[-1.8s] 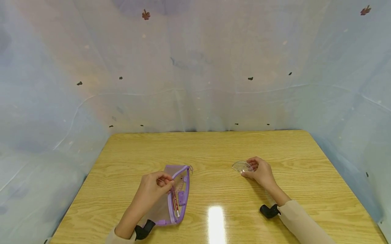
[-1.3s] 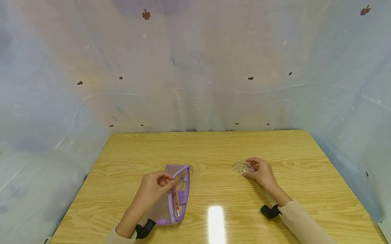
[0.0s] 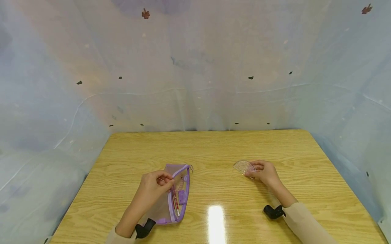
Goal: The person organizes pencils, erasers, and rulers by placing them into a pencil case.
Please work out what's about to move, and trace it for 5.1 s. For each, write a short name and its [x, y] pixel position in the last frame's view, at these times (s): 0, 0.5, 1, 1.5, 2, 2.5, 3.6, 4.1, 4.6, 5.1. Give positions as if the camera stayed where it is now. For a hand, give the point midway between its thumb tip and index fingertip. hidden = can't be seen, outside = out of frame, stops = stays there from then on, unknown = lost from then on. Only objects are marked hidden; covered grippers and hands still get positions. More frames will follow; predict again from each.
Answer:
clear plastic protractor: [244, 168] [243, 169] [242, 169] [238, 170] [232, 173] [226, 176] [212, 180] [205, 182] [198, 183] [195, 182]
right hand: [246, 170] [247, 167] [247, 168] [244, 170] [238, 172] [232, 175] [219, 179] [210, 181] [202, 182] [200, 181]

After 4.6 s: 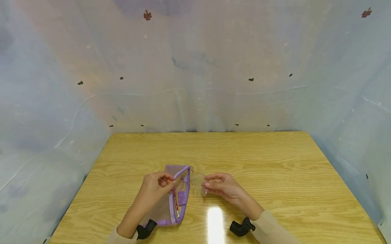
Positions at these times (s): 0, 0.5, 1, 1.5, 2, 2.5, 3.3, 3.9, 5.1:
clear plastic protractor: [199, 184] [195, 183] [191, 183] [186, 183] [184, 182] [181, 183] [180, 183] [178, 184] [178, 186]
right hand: [203, 183] [200, 182] [195, 182] [192, 182] [189, 180] [186, 180] [183, 180] stops

